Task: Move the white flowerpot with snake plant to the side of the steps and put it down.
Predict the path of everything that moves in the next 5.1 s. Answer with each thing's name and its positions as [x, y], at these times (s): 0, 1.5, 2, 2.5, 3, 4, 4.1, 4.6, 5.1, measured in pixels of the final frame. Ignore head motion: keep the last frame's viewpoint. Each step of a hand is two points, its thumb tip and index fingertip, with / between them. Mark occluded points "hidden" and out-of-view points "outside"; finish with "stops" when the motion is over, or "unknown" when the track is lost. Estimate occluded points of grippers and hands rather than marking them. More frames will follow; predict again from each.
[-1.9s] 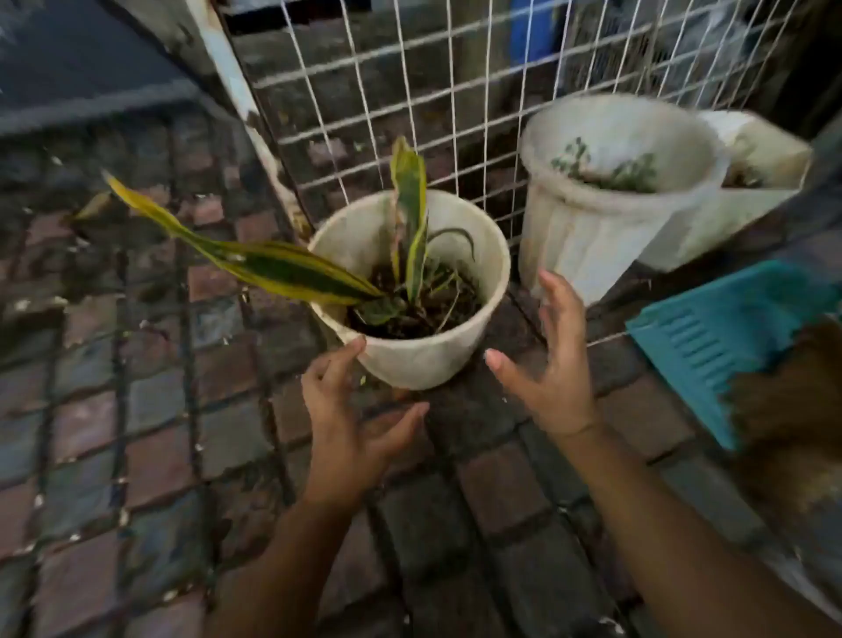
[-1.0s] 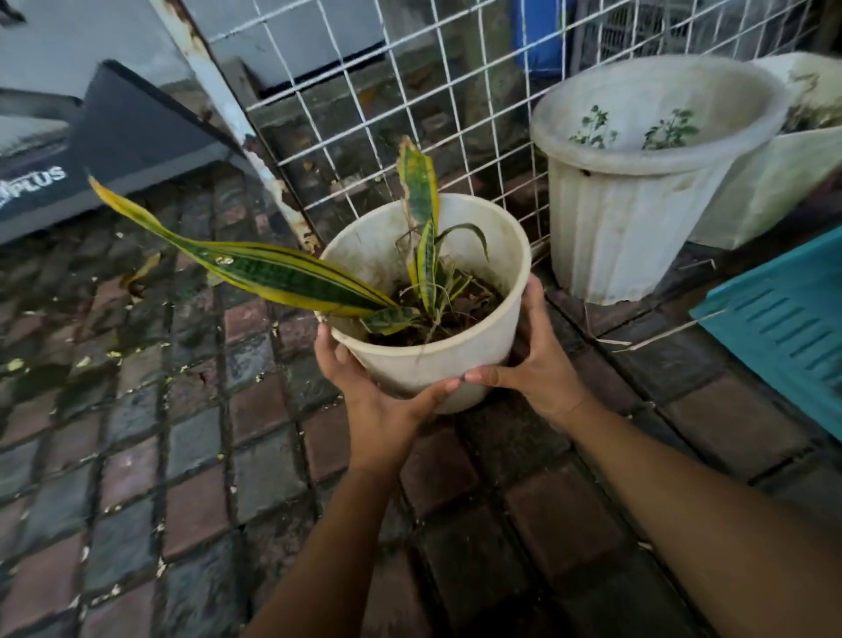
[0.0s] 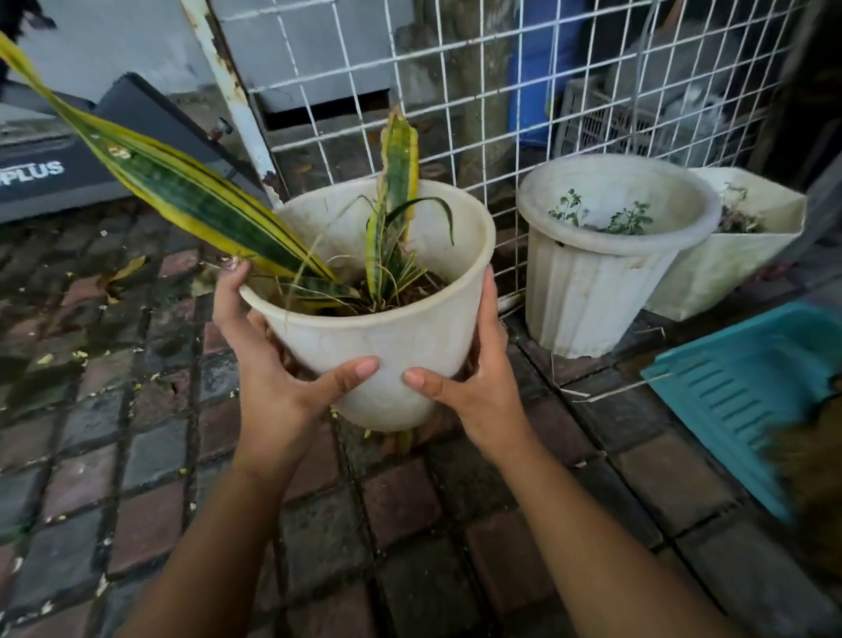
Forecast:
white round pot with snake plant: [372, 309] hidden hidden hidden hidden outside outside outside outside

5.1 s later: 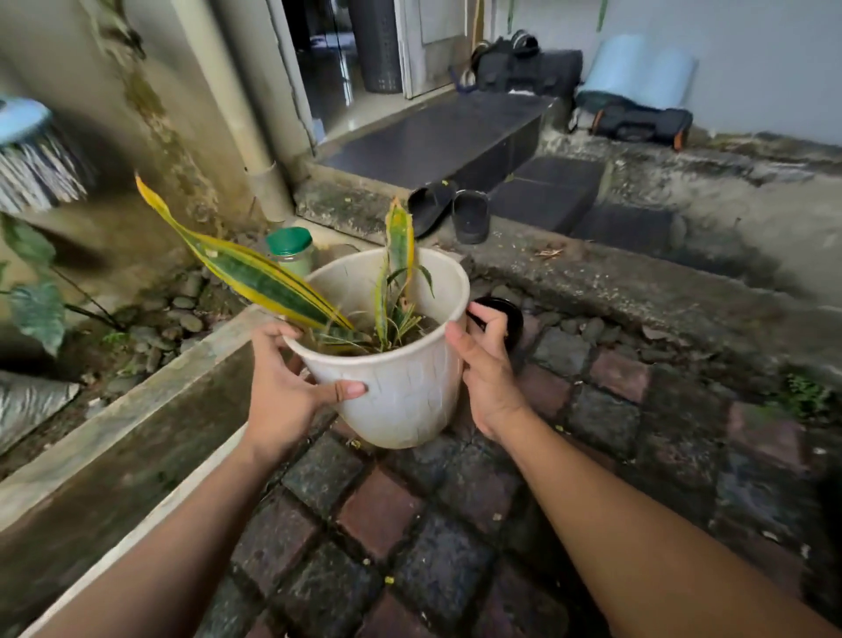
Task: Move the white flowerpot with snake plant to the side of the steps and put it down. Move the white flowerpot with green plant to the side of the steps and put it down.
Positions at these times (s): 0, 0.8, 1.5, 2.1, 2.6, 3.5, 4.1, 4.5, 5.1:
white round pot with snake plant: [385, 347] [408, 349] [415, 340] [414, 340] [447, 328] [447, 328] hidden hidden hidden
left hand: [364, 392]/[298, 334] [367, 405]/[336, 361] [345, 361]/[343, 335] [348, 359]/[329, 338] [348, 297]/[292, 292] unknown
right hand: [441, 331]/[457, 310] [452, 360]/[475, 313] [466, 347]/[477, 301] [470, 345]/[478, 298] [489, 282]/[499, 242] unknown

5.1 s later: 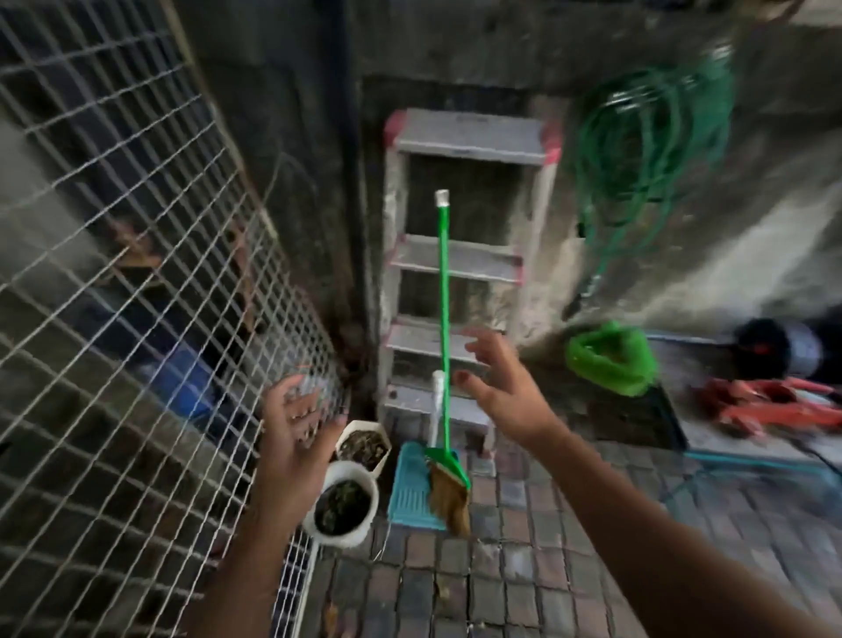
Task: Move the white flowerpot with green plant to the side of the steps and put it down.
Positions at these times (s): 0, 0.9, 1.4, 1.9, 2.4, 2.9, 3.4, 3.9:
white ribbed pot with small green plant: [342, 505] [342, 505] [342, 505] [345, 507] [344, 508] [349, 516] [346, 527] [332, 513]
left hand: [337, 420]/[304, 381] [361, 541]/[321, 552] [358, 538]/[318, 541] [365, 524]/[321, 523] [365, 527]/[307, 533] [355, 533]/[310, 532] [354, 534]/[298, 551] [335, 523]/[274, 536]
right hand: [451, 375]/[462, 337] [390, 487]/[389, 469] [371, 520]/[368, 489] [368, 520]/[357, 481] [369, 522]/[358, 485] [365, 531]/[360, 494] [360, 532]/[355, 492] [348, 518]/[342, 472]

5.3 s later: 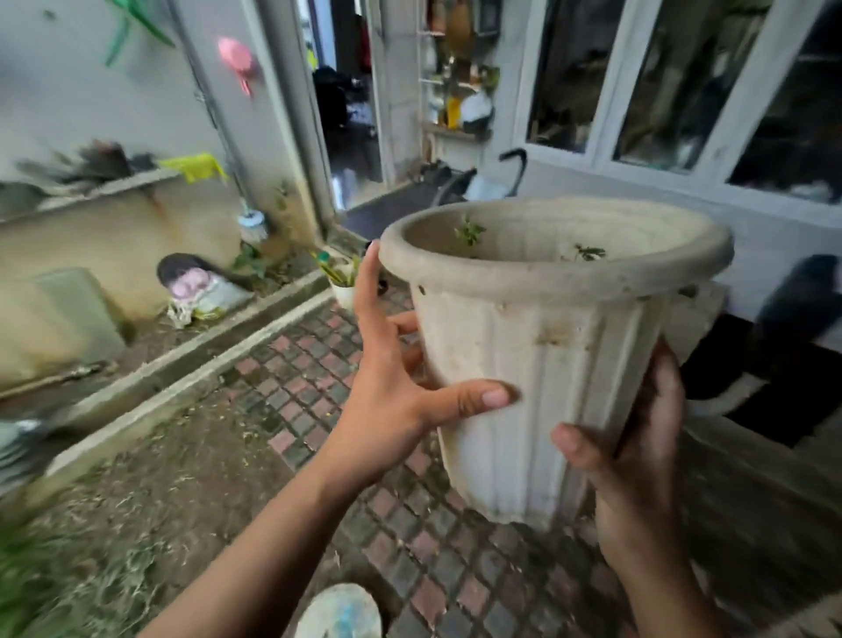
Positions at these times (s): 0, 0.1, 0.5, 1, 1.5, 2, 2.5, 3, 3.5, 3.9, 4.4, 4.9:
white ribbed pot with small green plant: [542, 355] [485, 288] [362, 170] [259, 129] [262, 123] [276, 206] [300, 282] [306, 298] stops
left hand: [508, 391]/[378, 240] [462, 328]/[342, 199] [353, 189]/[245, 139] [257, 147]/[173, 109] [266, 146]/[210, 114] [280, 221]/[248, 203] [299, 295]/[279, 276] [303, 307]/[286, 294] [300, 315]/[282, 307] [286, 302]/[284, 299] stops
right hand: [552, 442]/[648, 337] [503, 371]/[578, 276] [385, 212]/[409, 153] [282, 162]/[295, 127] [282, 140]/[292, 134] [291, 217]/[297, 211] [310, 289]/[317, 281] [316, 309]/[322, 300] [316, 319]/[319, 308] [319, 296]/[318, 294] [318, 300]/[318, 288] [321, 295]/[318, 286]

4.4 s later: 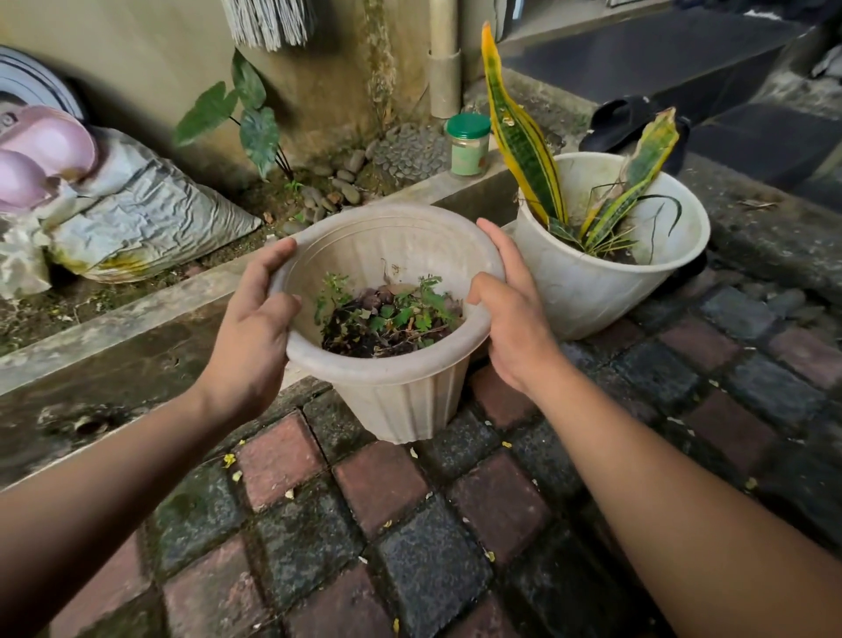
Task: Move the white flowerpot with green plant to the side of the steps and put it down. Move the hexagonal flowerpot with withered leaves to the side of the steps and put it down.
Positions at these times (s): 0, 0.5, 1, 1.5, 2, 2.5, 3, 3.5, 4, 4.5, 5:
white ribbed pot with small green plant: [391, 320] [408, 310] [411, 309] [418, 310] [404, 198] [404, 198] hidden hidden hidden hidden hidden
left hand: [293, 304]/[299, 247] [316, 311]/[302, 252] [323, 315]/[303, 263] [334, 311]/[329, 276] outside unknown
right hand: [466, 294]/[470, 226] [490, 272]/[473, 212] [498, 267]/[482, 207] [504, 266]/[486, 207] outside unknown

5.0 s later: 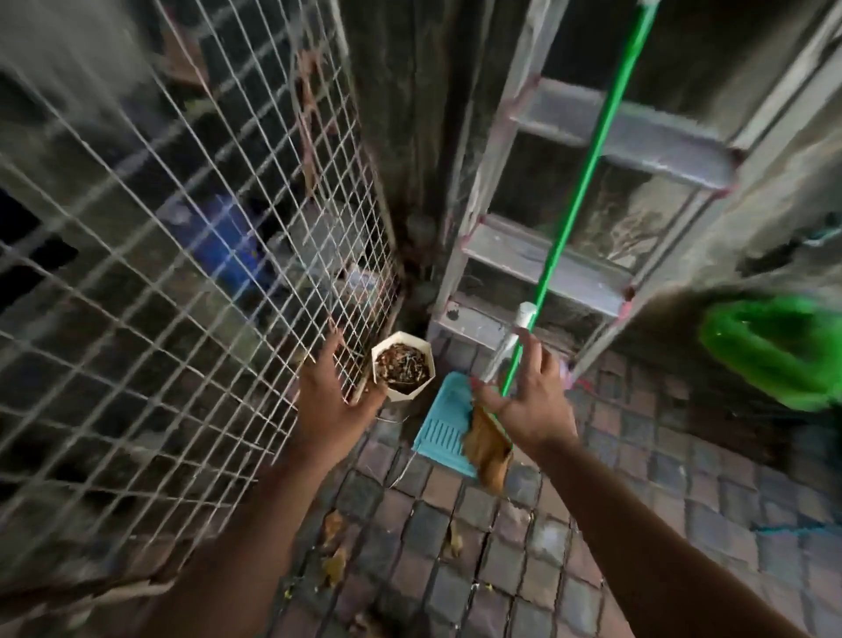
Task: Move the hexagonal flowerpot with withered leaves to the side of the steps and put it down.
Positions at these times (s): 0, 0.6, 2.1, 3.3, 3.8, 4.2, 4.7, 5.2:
left hand: [396, 379]/[340, 326] [413, 395]/[374, 363] [413, 402]/[379, 382] unknown
right hand: [470, 372]/[515, 324] [431, 387]/[443, 361] [414, 402]/[422, 362] unknown

